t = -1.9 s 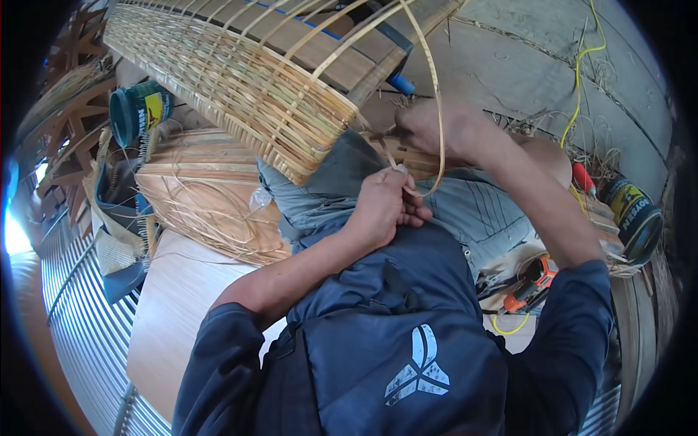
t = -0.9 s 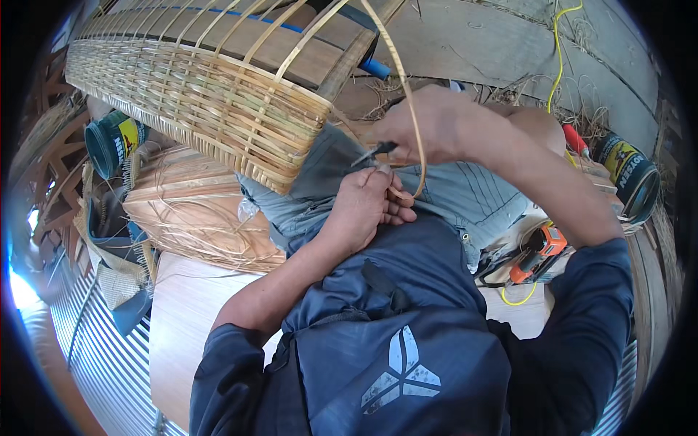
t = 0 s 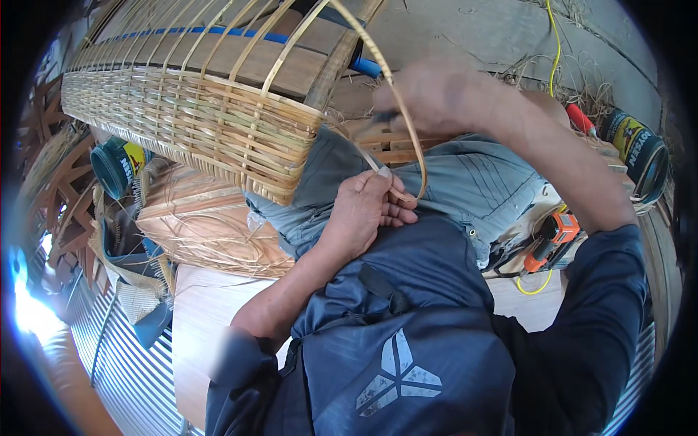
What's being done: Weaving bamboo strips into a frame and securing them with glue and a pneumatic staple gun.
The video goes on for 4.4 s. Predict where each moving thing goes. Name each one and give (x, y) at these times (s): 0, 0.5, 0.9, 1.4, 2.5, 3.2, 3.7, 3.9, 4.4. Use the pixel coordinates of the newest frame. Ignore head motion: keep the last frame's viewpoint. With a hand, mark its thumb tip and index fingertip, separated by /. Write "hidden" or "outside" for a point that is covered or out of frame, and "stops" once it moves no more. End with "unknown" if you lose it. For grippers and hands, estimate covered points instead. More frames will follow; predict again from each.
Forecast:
woven bamboo frame with blue pipe brace: (218, 71) (218, 71) (218, 71) (218, 71) (218, 71) (218, 71) (218, 71) (218, 71) (255, 44)
black-handled pruning shears: (380, 118) (364, 118) (351, 97) (352, 105) (369, 142) (351, 59) (318, 8) outside (499, 100)
long curved bamboo strip: (406, 114) (370, 110) (379, 109) (380, 115) (380, 117) outside outside outside (333, 47)
left hand: (385, 169)/(399, 189) (380, 167)/(394, 187) (384, 171)/(398, 186) (382, 168)/(398, 190) (384, 164)/(400, 191) (325, 110)/(330, 92) (300, 82)/(301, 82) (282, 74)/(291, 71) (290, 129)/(248, 82)
right hand: (401, 124)/(402, 109) (389, 119)/(387, 109) (368, 100)/(357, 86) (376, 110)/(373, 96) (399, 140)/(389, 125) (339, 104)/(336, 80) (293, 60)/(307, 49) (270, 44)/(278, 35) (525, 59)/(494, 69)

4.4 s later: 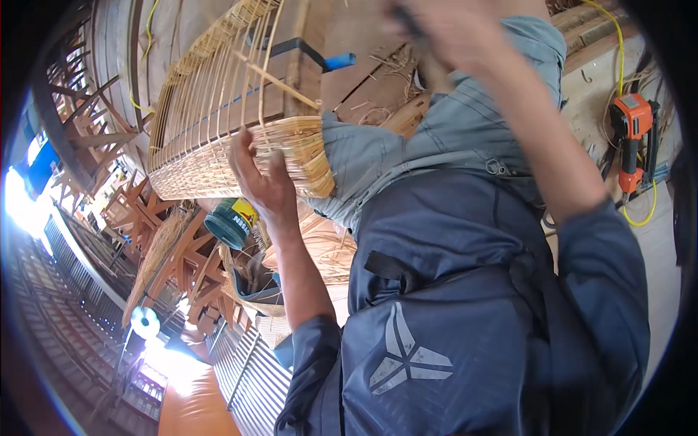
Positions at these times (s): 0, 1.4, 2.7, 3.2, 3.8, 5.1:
woven bamboo frame with blue pipe brace: (240, 109) (145, 96) (152, 28) (150, 27) (167, 53) (240, 53)
left hand: (281, 145)/(246, 132) (119, 110)/(97, 95) outside outside outside (316, 125)/(340, 99)
right hand: outside/(386, 4) outside unknown

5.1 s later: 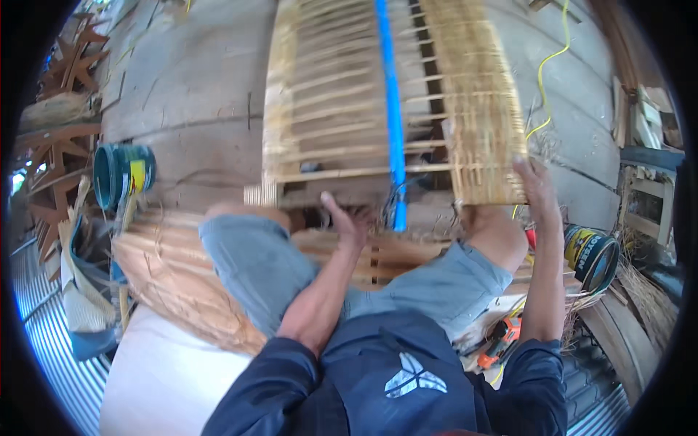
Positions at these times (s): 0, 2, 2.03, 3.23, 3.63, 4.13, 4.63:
woven bamboo frame with blue pipe brace: (382, 98) (353, 186) (356, 185) (370, 185) (365, 182) (368, 169) (383, 152)
short bamboo strip: hidden (386, 277) (386, 277) (387, 264) (385, 276) (392, 269) (394, 262)
left hand: (325, 198)/(350, 193) (379, 237)/(375, 234) (386, 232)/(380, 229) (399, 226)/(396, 224) (401, 226)/(395, 223) (384, 197)/(391, 181) (428, 190)/(426, 180)
right hand: (517, 152)/(516, 162) (476, 264)/(464, 261) (476, 264)/(466, 260) (452, 221)/(453, 212) (416, 222)/(402, 212) (431, 185)/(427, 179) (454, 176)/(454, 173)

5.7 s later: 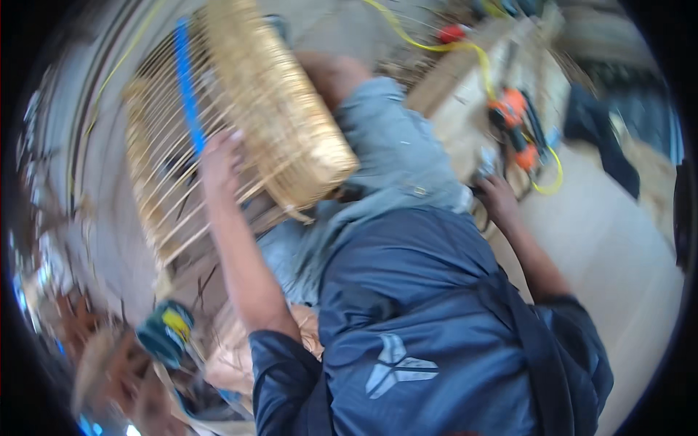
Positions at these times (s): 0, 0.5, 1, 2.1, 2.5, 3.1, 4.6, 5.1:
woven bamboo frame with blue pipe brace: (224, 125) (202, 151) (204, 160) (202, 171) (210, 169) (211, 183) stops
knife with dark wrapped handle: hidden (300, 131) (270, 129) (479, 70) hidden hidden hidden hidden
short bamboo strip: hidden (289, 197) (295, 195) (286, 201) (289, 204) (251, 176) (269, 178) (272, 175)
left hand: (239, 136)/(236, 132) (245, 131)/(241, 133) (246, 135)/(245, 126) (229, 166)/(225, 156) (258, 176)/(253, 170) (261, 185)/(263, 183) (273, 198)/(266, 193) (277, 195)/(279, 192)
right hand: (480, 197)/(479, 180) (273, 138)/(271, 120) (247, 140)/(251, 131) (463, 37)/(467, 50) (410, 87)/(412, 82) (251, 158)/(242, 155) (249, 150)/(236, 145) (248, 132)/(246, 122)

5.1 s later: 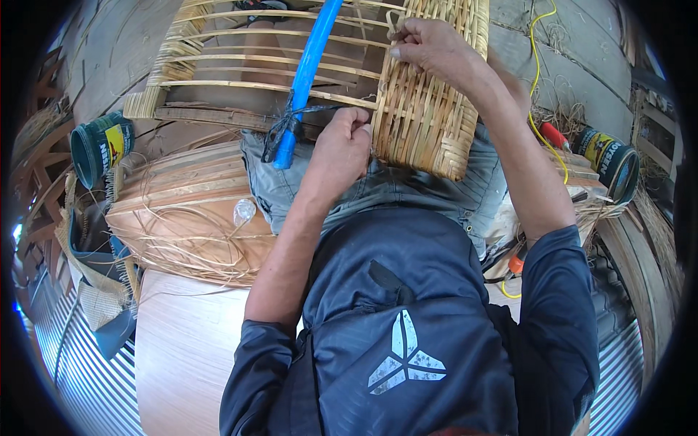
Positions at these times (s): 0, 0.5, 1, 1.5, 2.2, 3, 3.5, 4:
woven bamboo frame with blue pipe brace: (322, 54) (336, 61) (372, 44) (355, 61) (339, 63) (399, 89) (399, 89) (407, 58)
short bamboo strip: (380, 104) (371, 125) (362, 146) (379, 153) (397, 148) (458, 161) (453, 156) (462, 145)
left hand: (369, 126)/(367, 122) (375, 129)/(385, 127) (347, 124)/(351, 128) (362, 131)/(359, 128) (391, 122)/(389, 125) (411, 182)/(412, 167) (422, 157)/(419, 138) (463, 45)/(443, 41)
right hand: (398, 47)/(401, 36) (524, 65)/(512, 66) (491, 257)/(492, 257) (490, 253)/(498, 251) (517, 227)/(520, 223) (451, 192)/(446, 193) (434, 188)/(432, 195) (460, 203)/(454, 188)

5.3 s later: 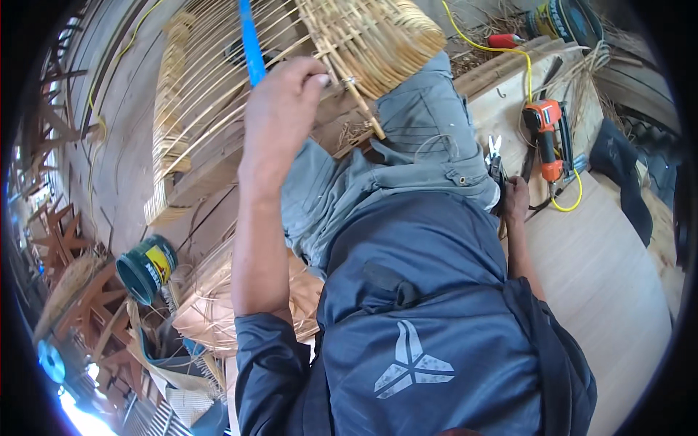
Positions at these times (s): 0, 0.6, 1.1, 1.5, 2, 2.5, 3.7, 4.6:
woven bamboo frame with blue pipe brace: (278, 65) (263, 83) (259, 101) (261, 102) (256, 98) (257, 102) (258, 101) (242, 62)
knife with dark wrapped handle: (506, 213) (374, 156) (345, 131) (339, 134) (343, 124) (342, 118) hidden hidden
short bamboo strip: (360, 100) (360, 100) (360, 100) (360, 100) (360, 100) (360, 100) (356, 75) (331, 98)
left hand: (317, 78)/(314, 68) (322, 130)/(315, 118) (336, 115)/(327, 88) (335, 117)/(327, 91) (327, 113)/(327, 91) (330, 121)/(329, 94) (330, 119)/(329, 95) (350, 163)/(358, 159)
right hand: (511, 183)/(515, 178) (366, 121)/(364, 144) (368, 99)/(367, 119) (359, 106)/(362, 123) (358, 97)/(359, 111) (360, 99)/(358, 117) (361, 104)/(361, 97) (486, 124)/(490, 108)

